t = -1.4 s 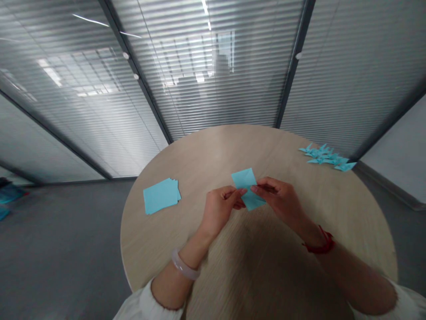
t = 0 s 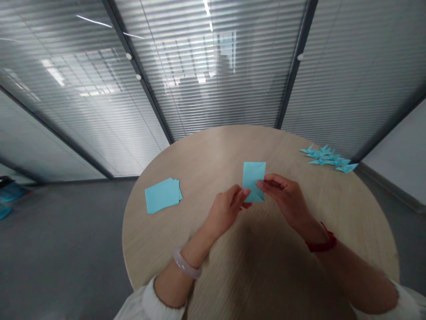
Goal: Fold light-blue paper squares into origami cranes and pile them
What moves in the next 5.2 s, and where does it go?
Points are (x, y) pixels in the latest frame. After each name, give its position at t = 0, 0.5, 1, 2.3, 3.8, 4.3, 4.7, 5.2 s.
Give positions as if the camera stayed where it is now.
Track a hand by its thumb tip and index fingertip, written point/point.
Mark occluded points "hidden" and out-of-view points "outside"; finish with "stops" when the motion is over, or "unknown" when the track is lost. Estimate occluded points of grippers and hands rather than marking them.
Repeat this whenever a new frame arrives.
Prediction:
light-blue folded paper square: (254, 182) (238, 187) (249, 189) (254, 198) (249, 191) (247, 192) stops
left hand: (249, 190)/(248, 203) (235, 178)/(238, 188) (249, 188)/(250, 195) (254, 203)/(257, 204) (242, 187)/(244, 194) (240, 186)/(239, 198) (238, 184)/(241, 190) (245, 184)/(251, 182)
right hand: (257, 183)/(258, 186) (243, 210)/(241, 189) (253, 190)/(250, 190) (249, 192)/(250, 189) (257, 183)/(258, 186) (256, 184)/(256, 187) (253, 186)/(253, 188) (246, 199)/(247, 194)

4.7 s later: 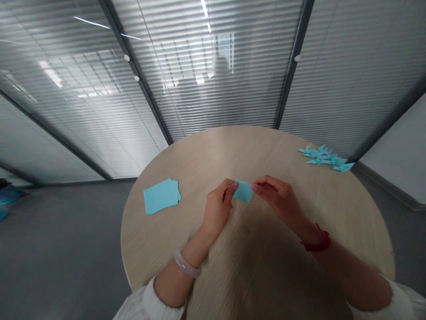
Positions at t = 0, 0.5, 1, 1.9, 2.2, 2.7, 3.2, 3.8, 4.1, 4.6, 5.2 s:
left hand: (237, 185)/(240, 191) (243, 184)/(250, 182) (241, 187)/(250, 192) (242, 191)/(241, 178) (253, 203)/(244, 178) (237, 184)/(240, 177) (242, 190)/(246, 189) (240, 188)/(245, 190) (235, 182)/(239, 192) (243, 193)/(243, 185) (242, 190)/(246, 194)
right hand: (251, 186)/(252, 188) (245, 199)/(245, 194) (254, 185)/(252, 187) (251, 188)/(253, 195) (249, 189)/(254, 196) (254, 182)/(258, 189) (252, 189)/(256, 188) (255, 186)/(254, 180) (257, 184)/(256, 179) (260, 180)/(259, 177) (250, 189)/(250, 180)

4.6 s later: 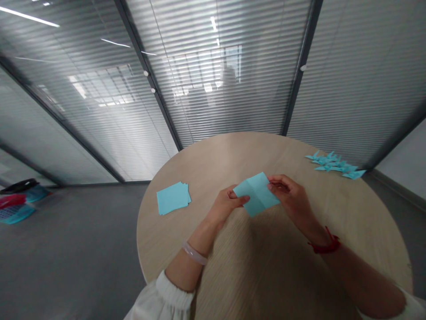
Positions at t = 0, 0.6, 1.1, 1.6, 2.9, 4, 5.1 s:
light-blue folded paper square: (256, 194) (250, 201) (246, 200) (245, 199) (247, 203) (248, 210) (248, 215)
left hand: (251, 196)/(250, 189) (250, 193)/(253, 197) (241, 183)/(245, 196) (243, 186)/(247, 191) (249, 190)/(252, 193) (250, 189)/(252, 194) (241, 184)/(248, 191)
right hand: (267, 185)/(266, 182) (258, 192)/(258, 184) (261, 195)/(250, 193) (258, 200)/(246, 199) (253, 195)/(261, 208) (249, 203)/(255, 211) (249, 206)/(257, 215)

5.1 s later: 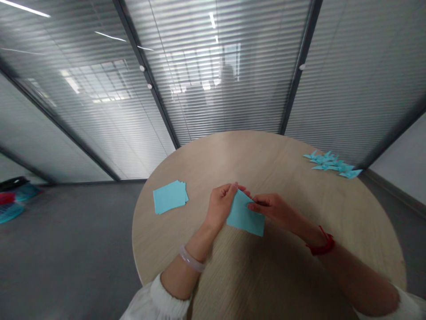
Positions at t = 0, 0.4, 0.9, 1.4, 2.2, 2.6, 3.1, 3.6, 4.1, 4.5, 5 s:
light-blue folded paper square: (246, 214) (245, 215) (247, 215) (247, 214) (247, 214) (245, 208) (255, 207) (257, 213) (264, 205) (272, 196) (257, 213)
left hand: (239, 183)/(246, 190) (240, 183)/(246, 190) (250, 192)/(247, 197) (249, 192)/(246, 196) (252, 196)/(247, 194) (247, 191)/(242, 189) (249, 195)/(245, 189) (254, 200)/(254, 204) (251, 197)/(249, 202) (240, 188)/(240, 195) (256, 202)/(248, 215)
right hand: (247, 205)/(255, 215) (248, 205)/(258, 215) (248, 206)/(255, 214) (250, 202)/(259, 213) (249, 203)/(261, 214) (252, 200)/(262, 211) (260, 187)/(258, 193) (255, 193)/(255, 196) (265, 183)/(263, 186) (274, 178)/(273, 180) (259, 188)/(254, 191)

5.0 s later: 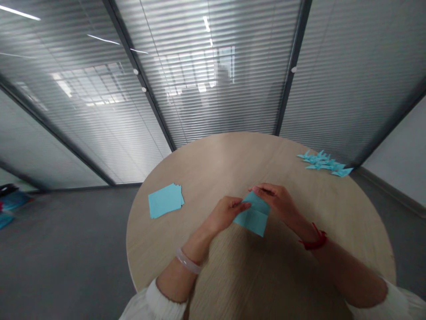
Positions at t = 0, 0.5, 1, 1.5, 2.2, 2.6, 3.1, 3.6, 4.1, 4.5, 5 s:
light-blue folded paper square: (254, 214) (237, 192) (243, 193) (245, 193) (247, 191) (247, 191) (250, 192) (261, 183) (261, 182) stops
left hand: (252, 203)/(244, 216) (236, 187)/(240, 195) (247, 195)/(248, 197) (252, 200)/(251, 201) (256, 207)/(253, 204) (253, 203)/(251, 206) (256, 205)/(253, 209) (255, 203)/(252, 207) (251, 199)/(252, 197) (246, 198)/(247, 186) (246, 193)/(247, 186)
right hand: (255, 188)/(250, 192) (248, 206)/(242, 203) (249, 197)/(254, 199) (249, 197)/(256, 192) (251, 193)/(257, 180) (251, 193)/(257, 180) (248, 195)/(254, 175) (261, 182)/(269, 167) (262, 181)/(269, 166) (263, 180)/(271, 167) (266, 177)/(274, 166)

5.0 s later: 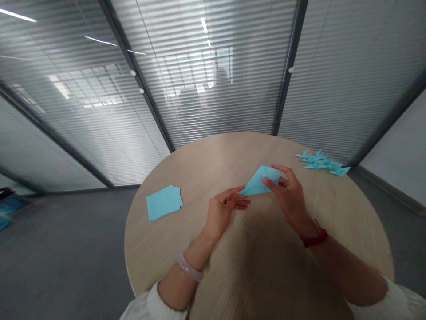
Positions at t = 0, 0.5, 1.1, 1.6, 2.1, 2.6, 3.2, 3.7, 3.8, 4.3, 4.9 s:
light-blue folded paper square: (262, 180) (262, 179) (264, 179) (258, 184) (254, 180) (250, 177) (247, 180) (249, 180) (249, 181) (246, 186) (245, 187)
left hand: (244, 194)/(245, 187) (243, 197)/(244, 189) (244, 194)/(243, 189) (255, 203)/(251, 208) (252, 200)/(252, 206) (250, 196)/(251, 201) (257, 203)/(255, 203) (256, 201)/(256, 205) stops
right hand: (264, 178)/(272, 166) (265, 178)/(273, 166) (265, 177)/(275, 164) (259, 183)/(267, 165) (258, 183)/(267, 164) (250, 191)/(253, 184) (250, 193)/(254, 180) (248, 195)/(253, 183) (252, 190)/(256, 178) (256, 184)/(260, 172) (251, 194)/(252, 183)

